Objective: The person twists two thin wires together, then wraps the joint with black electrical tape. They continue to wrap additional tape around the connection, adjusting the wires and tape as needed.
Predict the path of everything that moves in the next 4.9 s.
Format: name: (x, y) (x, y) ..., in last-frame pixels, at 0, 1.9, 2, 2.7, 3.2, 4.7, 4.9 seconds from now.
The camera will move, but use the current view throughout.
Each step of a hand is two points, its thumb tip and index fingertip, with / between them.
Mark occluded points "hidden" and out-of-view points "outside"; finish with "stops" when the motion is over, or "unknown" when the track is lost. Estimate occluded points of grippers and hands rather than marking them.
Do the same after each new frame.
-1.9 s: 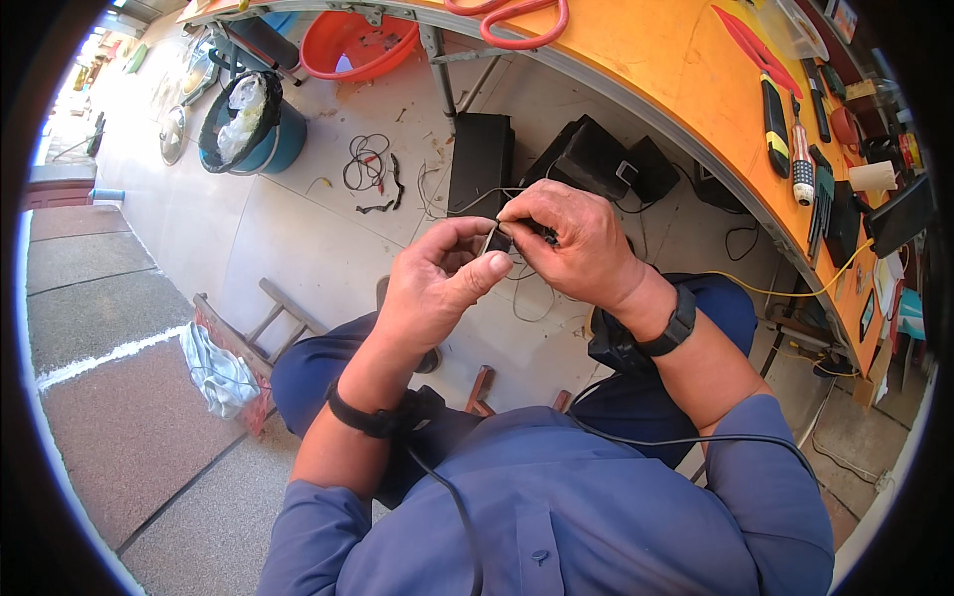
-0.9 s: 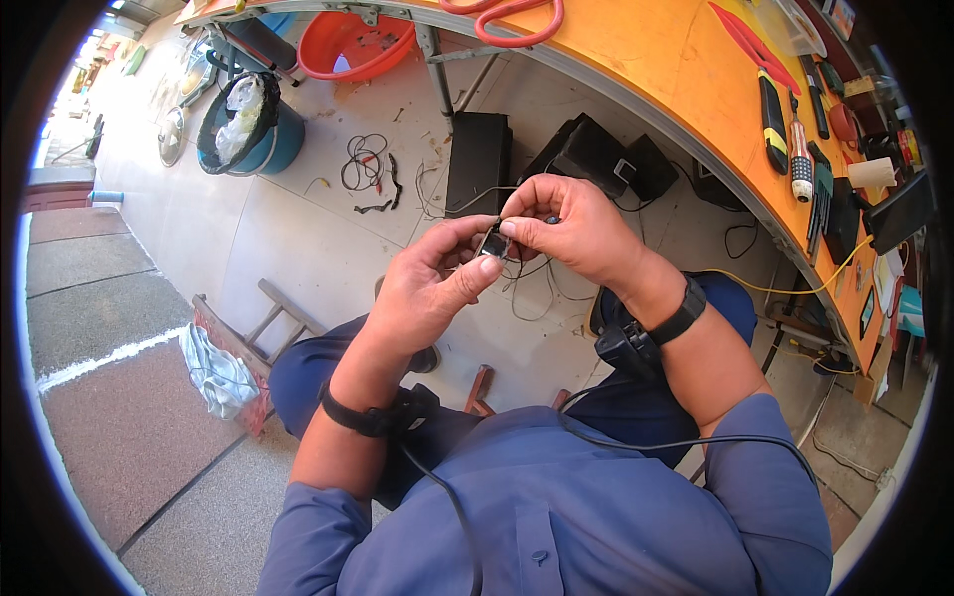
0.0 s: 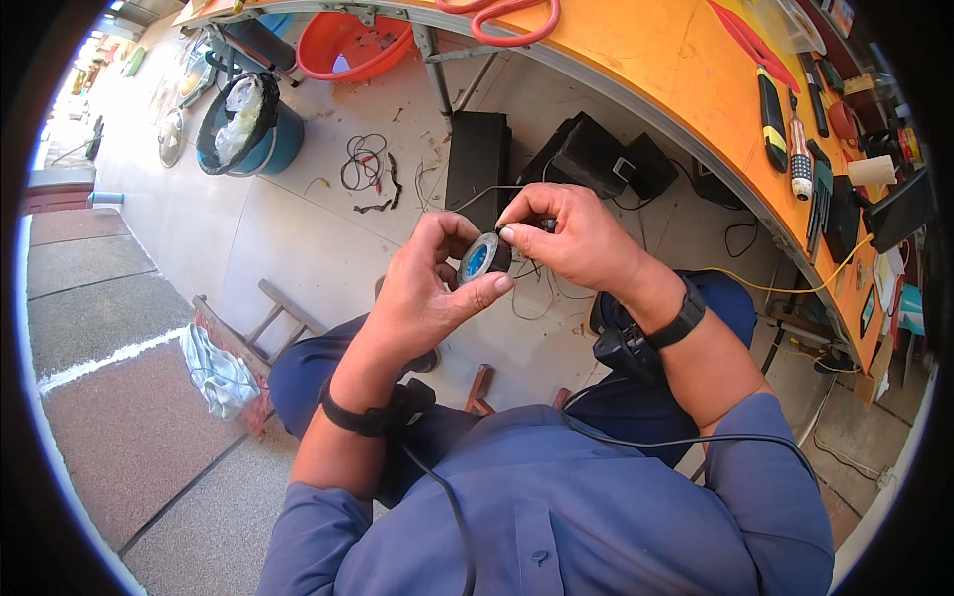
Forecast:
roll of black electrical tape: (484, 258) (485, 260) (484, 261) (502, 200) (493, 202) stops
thin spliced wires: (505, 228) (502, 244) (502, 244) (502, 243) (497, 244) (483, 228) (481, 228)
left hand: (508, 285)/(471, 234) (484, 242)/(481, 242) (482, 241)/(480, 243) (469, 224)/(481, 222) (482, 236)/(479, 234) (474, 225)/(473, 229) (471, 223)/(470, 227)
right hand: (507, 233)/(505, 231) (503, 273)/(496, 235) (500, 278)/(495, 236) (511, 217)/(489, 229) (510, 202)/(487, 240) (492, 238)/(494, 216) (491, 234)/(487, 220)

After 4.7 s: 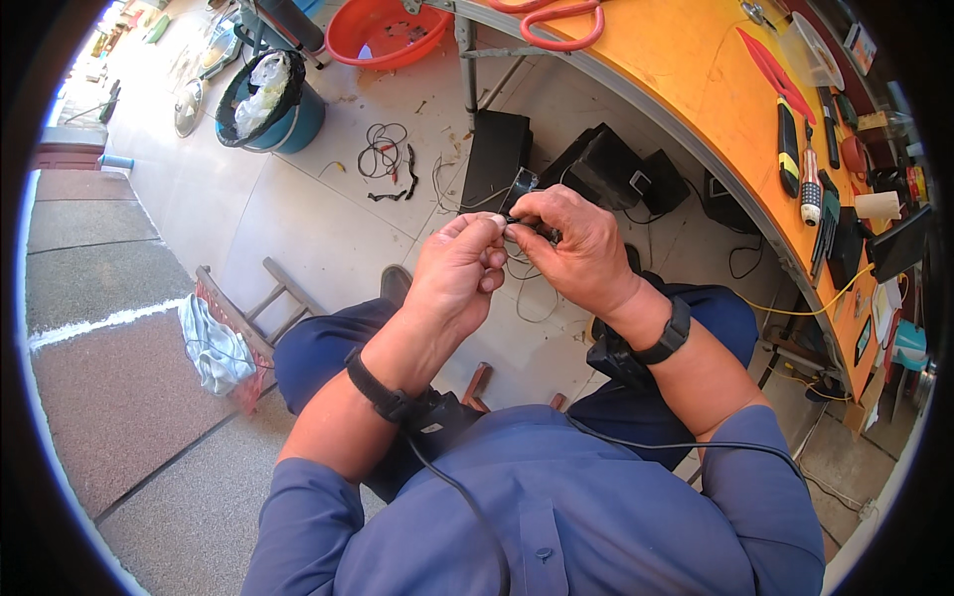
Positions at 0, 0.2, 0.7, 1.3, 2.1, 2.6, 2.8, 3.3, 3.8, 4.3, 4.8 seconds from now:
roll of black electrical tape: (522, 186) (521, 191) (522, 224) (499, 234) (493, 242) (496, 240) (500, 241) hidden hidden hidden (478, 245)
thin spliced wires: (508, 222) (506, 222) (528, 193) (524, 209) (520, 228) (516, 227) (516, 225) (522, 217) (529, 194) (515, 228) (540, 216)
left hand: (499, 218)/(497, 222) (496, 216)/(494, 221) (506, 222)/(498, 191) (530, 245)/(513, 202) (515, 238)/(512, 230) (508, 236)/(503, 230) (511, 236)/(503, 232) (520, 237)/(513, 245) (570, 317)/(573, 311) (481, 244)/(489, 248) (514, 240)/(505, 243)
right hand: (516, 232)/(521, 210) (516, 229)/(514, 214) (534, 201)/(533, 198) (532, 219)/(525, 211) (528, 234)/(534, 228) (523, 237)/(515, 219) (526, 231)/(521, 222) (525, 213)/(522, 219) (537, 176)/(532, 180) (531, 208)/(529, 204) (559, 164)/(527, 174)

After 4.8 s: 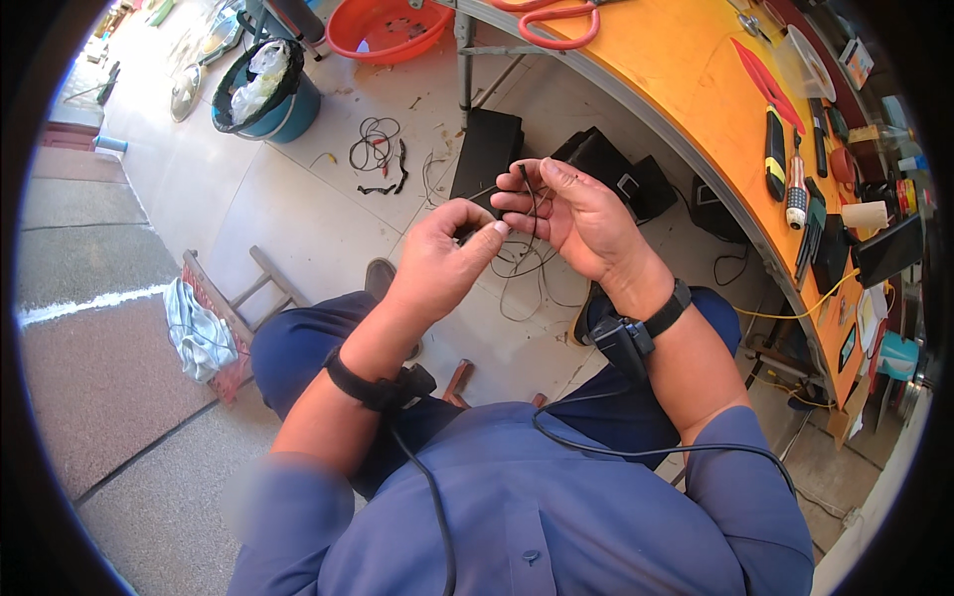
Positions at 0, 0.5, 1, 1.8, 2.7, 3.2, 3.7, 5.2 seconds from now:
roll of black electrical tape: (465, 235) (480, 236) (450, 223) (451, 226) (455, 227) (471, 234) (448, 226) (418, 216)
thin spliced wires: (528, 209) (512, 209) (494, 196) (501, 210) (511, 201) (507, 204) (503, 209) (496, 207)
left hand: (501, 231)/(492, 234) (513, 231)/(505, 225) (483, 214)/(477, 214) (483, 219)/(481, 221) (487, 222)/(486, 214) (498, 231)/(497, 221) (477, 226)/(476, 214) (457, 207)/(450, 194)
right hand: (549, 159)/(517, 168) (544, 158)/(502, 167) (536, 172)/(509, 167) (515, 198)/(503, 191) (528, 182)/(514, 181) (517, 195)/(504, 192) (512, 217)/(500, 197) (512, 223)/(503, 231)

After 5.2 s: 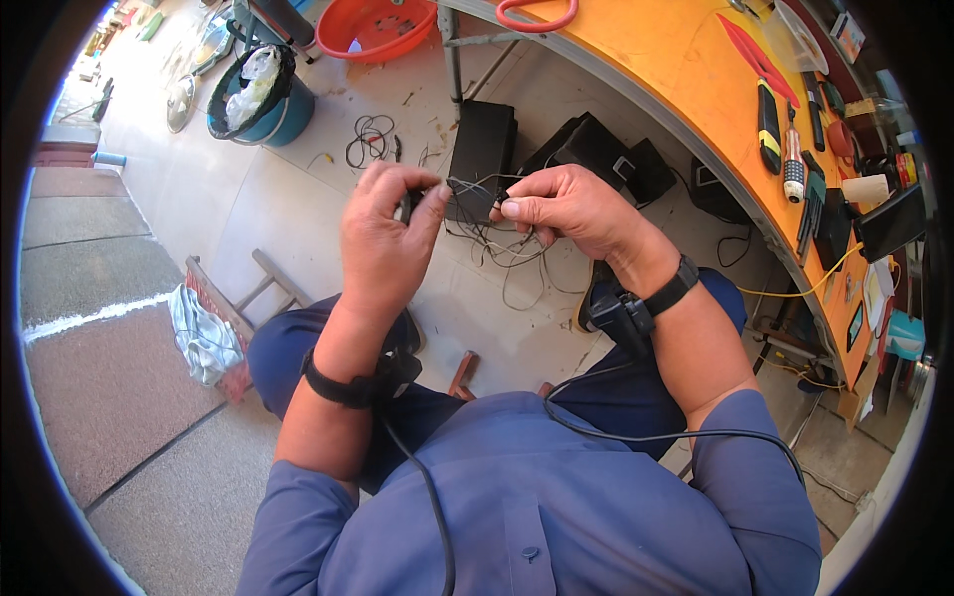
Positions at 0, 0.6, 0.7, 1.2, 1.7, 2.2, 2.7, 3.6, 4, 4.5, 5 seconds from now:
roll of black electrical tape: (408, 206) (456, 224) (456, 224) hidden hidden hidden hidden (482, 240) (490, 234) (495, 230) (501, 239)
thin spliced wires: (486, 192) (497, 209) (497, 209) (495, 208) (494, 206) (494, 203) (496, 207) (504, 188) (504, 195) stops
left hand: (447, 195)/(439, 182) (496, 219)/(502, 196) (494, 217)/(501, 195) (492, 216)/(496, 205) (486, 210)/(488, 204) (485, 207)/(489, 191) (490, 212)/(491, 202) (488, 226)/(504, 202) (498, 229)/(503, 200) (511, 240)/(503, 198) (498, 248)/(510, 215)
right hand: (503, 208)/(495, 217) (506, 209)/(509, 233) (505, 207)/(507, 231) (502, 214)/(497, 236) (500, 221)/(494, 211) (502, 215)/(499, 210) (502, 215)/(496, 219) (514, 184)/(507, 192) (509, 204)/(502, 185) (508, 216)/(498, 192) (510, 205)/(502, 190)

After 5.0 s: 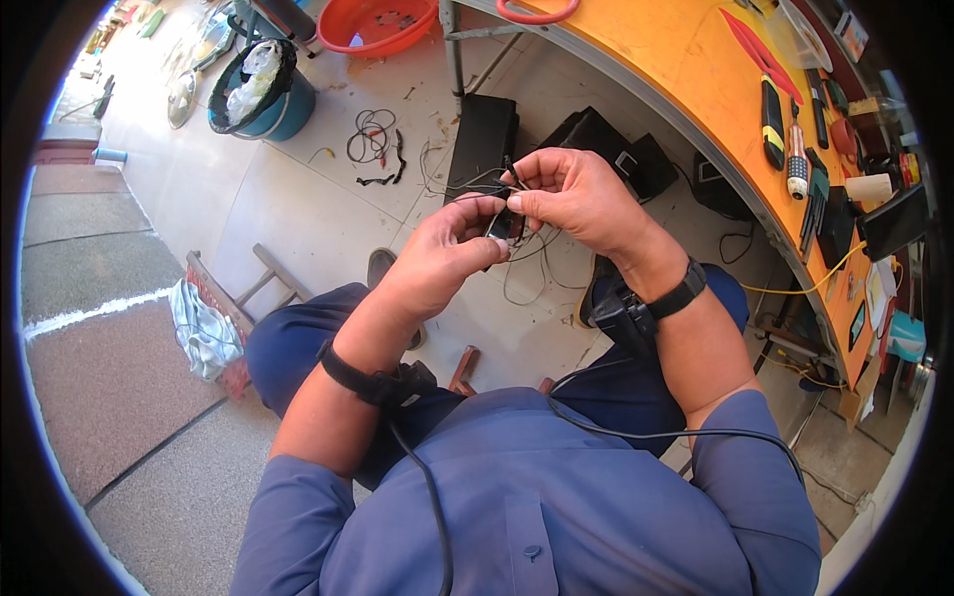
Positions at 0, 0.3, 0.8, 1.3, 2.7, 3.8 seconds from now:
roll of black electrical tape: (501, 232) (483, 252) (484, 231) (482, 233) (483, 238) (491, 230)
thin spliced wires: (505, 191) (497, 206) (489, 201) (487, 197) (492, 195) (489, 184)
left hand: (498, 242)/(510, 209) (493, 221)/(500, 213) (486, 194)/(490, 195) (483, 197)/(488, 196) (491, 203)/(479, 181) (482, 181)/(498, 191)
right hand: (510, 199)/(503, 183) (497, 207)/(491, 194) (499, 204)/(491, 196) (499, 201)/(497, 201) (506, 195)/(500, 195) (497, 257)/(500, 204)

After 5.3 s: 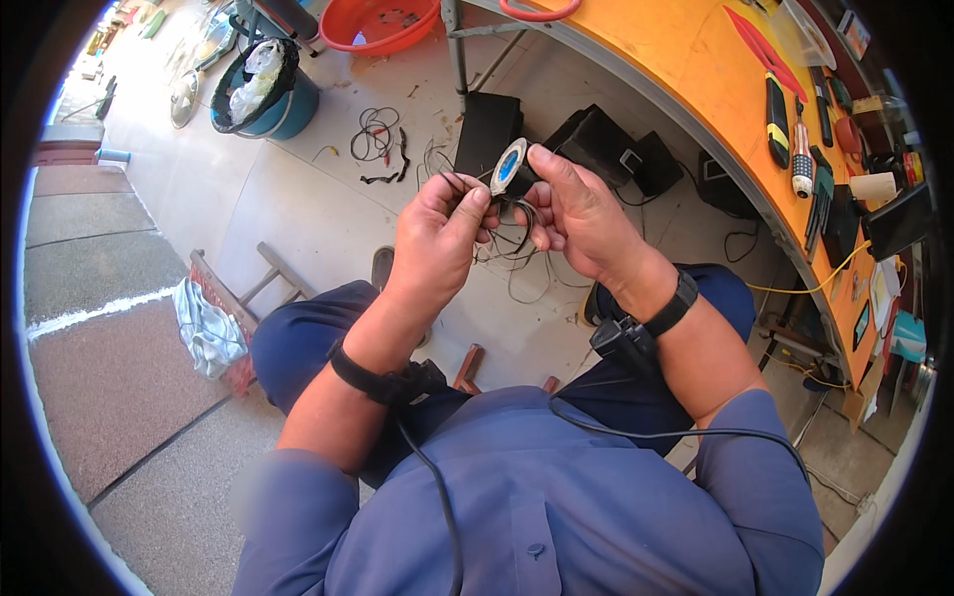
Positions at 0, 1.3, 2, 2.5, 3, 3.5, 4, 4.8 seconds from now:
roll of black electrical tape: (513, 170) (511, 223) (512, 225) (505, 241) (503, 225) (510, 226) (526, 203) (509, 232)
thin spliced wires: (501, 206) (501, 200) (514, 187) (508, 190) (506, 185) (507, 182) (499, 229) (503, 207)
left hand: (485, 188)/(488, 194) (498, 200)/(495, 202) (529, 221)/(517, 201) (513, 209)/(518, 207) (496, 186)/(513, 198) (487, 180)/(514, 195) (490, 193)/(495, 207) (489, 199)/(483, 209)
right hand: (539, 144)/(516, 185) (518, 213)/(511, 197) (525, 192)/(524, 189) (526, 197)/(520, 185) (530, 241)/(517, 187) (525, 257)/(522, 193) (522, 229)/(526, 198) (523, 220)/(514, 202)

